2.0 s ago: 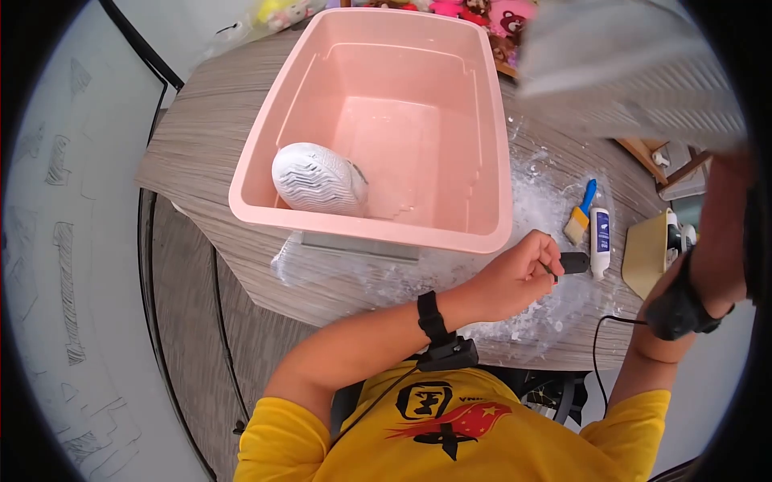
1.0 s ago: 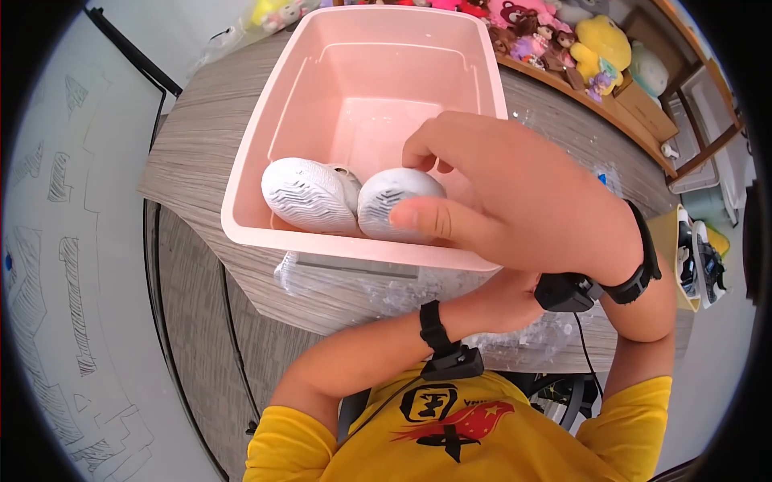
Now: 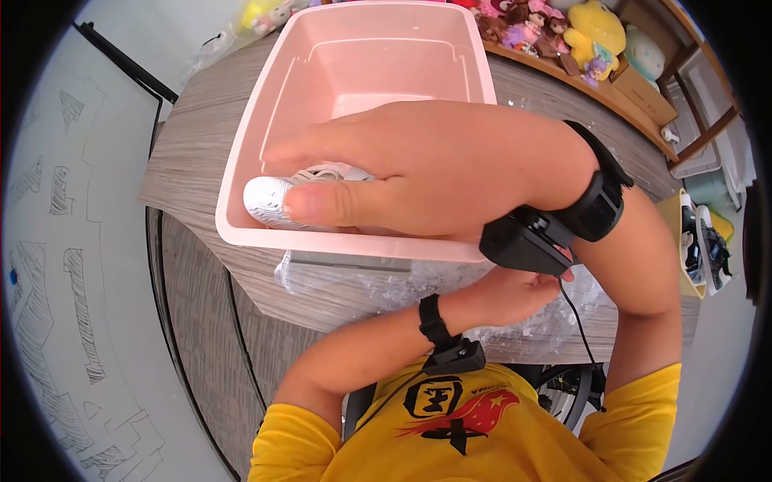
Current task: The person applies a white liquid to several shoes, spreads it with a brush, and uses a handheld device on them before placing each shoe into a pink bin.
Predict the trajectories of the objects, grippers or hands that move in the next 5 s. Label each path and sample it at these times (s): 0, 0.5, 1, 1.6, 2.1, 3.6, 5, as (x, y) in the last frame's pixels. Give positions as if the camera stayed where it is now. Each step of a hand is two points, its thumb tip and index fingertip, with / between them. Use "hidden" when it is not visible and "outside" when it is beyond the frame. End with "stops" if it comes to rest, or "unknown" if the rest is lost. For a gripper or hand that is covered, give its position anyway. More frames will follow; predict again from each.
white sneaker with zigzag sole: (289, 199) (294, 199) (306, 198) (291, 199) (280, 193) (308, 206) (308, 206)
gray strapped shoe with white toe: (713, 249) (713, 249) (713, 249) (713, 249) (713, 249) (707, 241) (535, 195)
left hand: (556, 287)/(567, 273) (557, 291)/(568, 273) (556, 291)/(564, 283) (559, 284)/(564, 270) (555, 288)/(563, 272) (533, 232)/(535, 214) (543, 267)/(562, 230)
right hand: (310, 210)/(297, 170) (309, 212)/(326, 186) (315, 224)/(315, 181) (304, 212)/(342, 198) (289, 203)/(326, 176) (727, 258)/(729, 244) (693, 257)/(697, 248)

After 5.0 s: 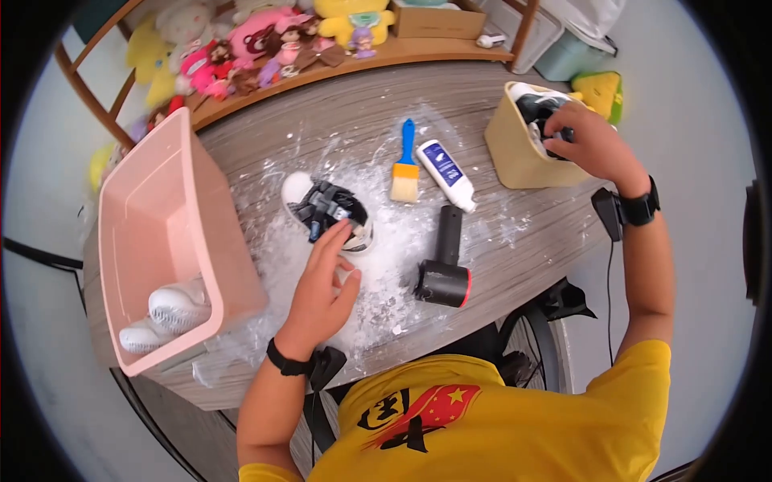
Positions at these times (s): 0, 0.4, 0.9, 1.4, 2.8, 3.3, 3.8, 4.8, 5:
gray strapped shoe with white toe: (327, 211) (353, 215) (312, 199) (308, 198) (280, 208) stops
gray strapped shoe with white toe: (539, 114) (539, 116) (469, 97) (359, 169) (331, 199) (333, 220) (342, 235) (324, 214) (324, 209)
blue-handled brush: (407, 164) (407, 164) (407, 164) (407, 164) (407, 164) (408, 165) (404, 205) (364, 255) (388, 304)
black handheld dryer with red ring: (445, 265) (445, 265) (445, 265) (445, 265) (463, 209) stops
left hand: (354, 275)/(351, 232) (354, 270)/(338, 253) (325, 251)/(316, 233) (323, 252)/(309, 235) (342, 264)/(331, 253) (345, 266)/(326, 263) (349, 279)/(338, 277) (357, 280)/(356, 244) (336, 295)/(345, 229)
right hand: (551, 143)/(553, 130) (547, 122)/(549, 106) (495, 170)/(487, 126) (380, 222)/(357, 208) (487, 197)/(463, 186) (408, 177)/(408, 166) (407, 218)/(404, 209) (367, 277)/(356, 260) (388, 325)/(378, 309)

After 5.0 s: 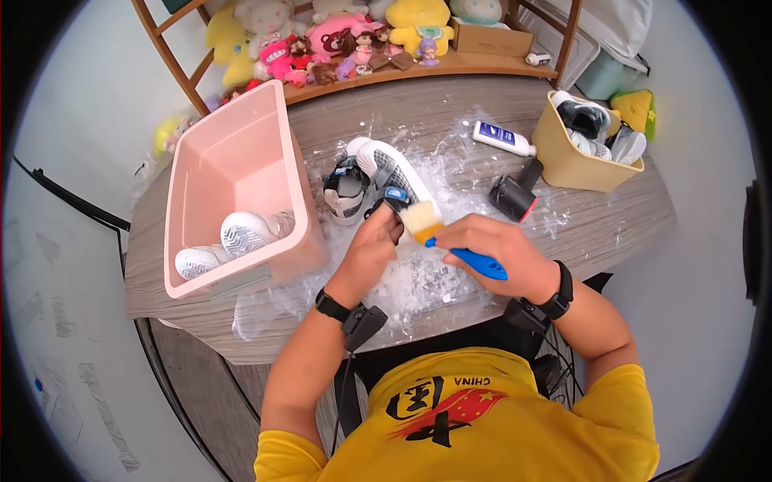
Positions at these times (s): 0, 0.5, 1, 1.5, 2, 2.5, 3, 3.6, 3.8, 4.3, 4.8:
gray strapped shoe with white toe: (393, 181) (415, 195) (431, 211) (422, 191) (418, 200) (408, 183) (408, 190) (416, 192) (417, 190) (414, 197) (421, 201)
blue-handled brush: (451, 242) (458, 252) (457, 185) (452, 248) (446, 190) (444, 227) (462, 207) (483, 253) (463, 250) stops
left hand: (401, 244)/(415, 190) (388, 231)/(434, 209) (440, 259)/(443, 252) (425, 248)/(433, 233) (431, 248)/(435, 234) (426, 242)/(426, 230) (419, 247)/(427, 228) (417, 254)/(424, 196) (416, 258)/(419, 194) (397, 236)/(408, 185) (362, 225)/(396, 196)
right hand: (449, 264)/(443, 246) (459, 257)/(454, 241) (465, 204)/(459, 185) (468, 272)/(462, 253) (464, 211)/(460, 188) (468, 245)/(462, 231) (485, 217)/(481, 198) (498, 275)/(485, 265) (485, 275)/(480, 262) (478, 275)/(470, 271) (475, 272)/(471, 268)

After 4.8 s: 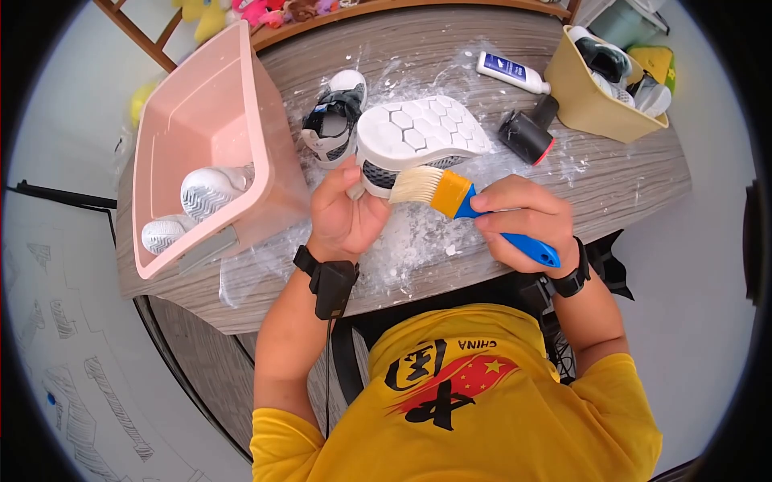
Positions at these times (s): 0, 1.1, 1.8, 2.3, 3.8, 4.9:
gray strapped shoe with white toe: (416, 139) (456, 195) (451, 186) (452, 162) (466, 192) (466, 187)
blue-handled brush: (474, 208) (539, 134) (503, 163) (516, 150) (550, 118) (501, 114)
left hand: (343, 172)/(384, 134) (428, 243)/(435, 217) (428, 206)/(445, 195) (422, 207)/(433, 191) (437, 224)/(463, 205) (433, 220)/(460, 203)
right hand: (486, 227)/(483, 224) (568, 115)/(540, 103) (501, 182)/(502, 131) (544, 160)/(546, 123) (549, 85)/(540, 68) (523, 105)/(510, 73)

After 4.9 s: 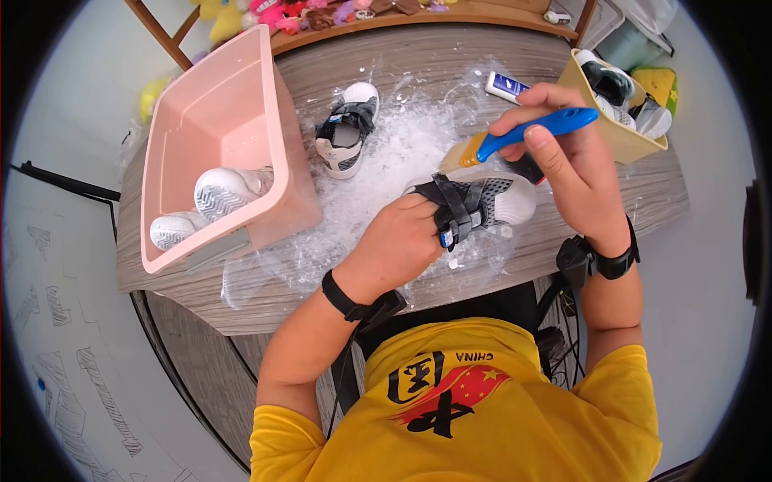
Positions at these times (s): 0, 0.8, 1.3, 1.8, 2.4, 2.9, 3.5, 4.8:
gray strapped shoe with white toe: (473, 204) (475, 205) (450, 185) (442, 160) (431, 146) (439, 154) (428, 147) (429, 153)
blue-handled brush: (513, 137) (572, 153) (511, 164) (509, 156) (514, 174) (519, 130) (524, 139) (508, 222)
left hand: (440, 234)/(467, 218) (435, 241)/(458, 226) (443, 214)/(466, 190) (430, 214)/(436, 200) (430, 206)/(433, 192) (430, 211)/(434, 203) (431, 208)/(430, 194) (423, 219)/(440, 160)
right hand: (534, 131)/(523, 99) (552, 119)/(551, 102) (516, 190)/(526, 163) (516, 194)/(522, 169) (519, 204)/(525, 174) (537, 159)/(541, 131) (544, 160)/(542, 140) (519, 265)/(520, 237)

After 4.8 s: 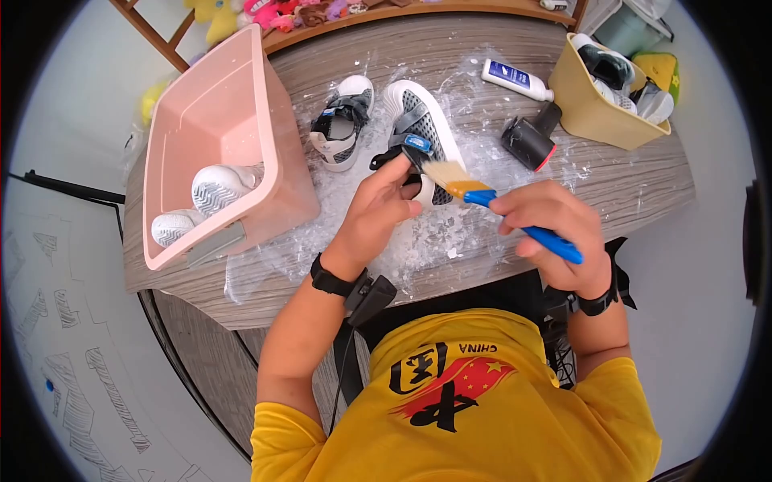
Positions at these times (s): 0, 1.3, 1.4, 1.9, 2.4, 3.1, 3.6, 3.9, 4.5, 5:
gray strapped shoe with white toe: (420, 141) (417, 144) (411, 147) (421, 159) (463, 199) (479, 215) (478, 218) (466, 212) (479, 206) (480, 216)
blue-handled brush: (499, 207) (481, 225) (482, 230) (517, 207) (562, 172) (526, 149) (528, 159) (541, 170) (580, 156) (516, 173)
left hand: (416, 207)/(432, 148) (339, 172)/(406, 126) (336, 166)/(397, 127) (326, 170)/(387, 140) (427, 250)/(434, 236) (437, 241)/(451, 231) (433, 246)/(447, 234) (438, 244)/(446, 234) (440, 237)/(455, 231) (436, 246)/(456, 234)
right hand: (511, 251)/(513, 222) (513, 266)/(515, 266) (516, 265)/(516, 270) (542, 236)/(548, 240) (607, 145)/(585, 128) (563, 161)/(538, 122) (524, 165)/(527, 129) (524, 183)/(542, 140) (593, 158)/(597, 119) (531, 175)/(525, 141)

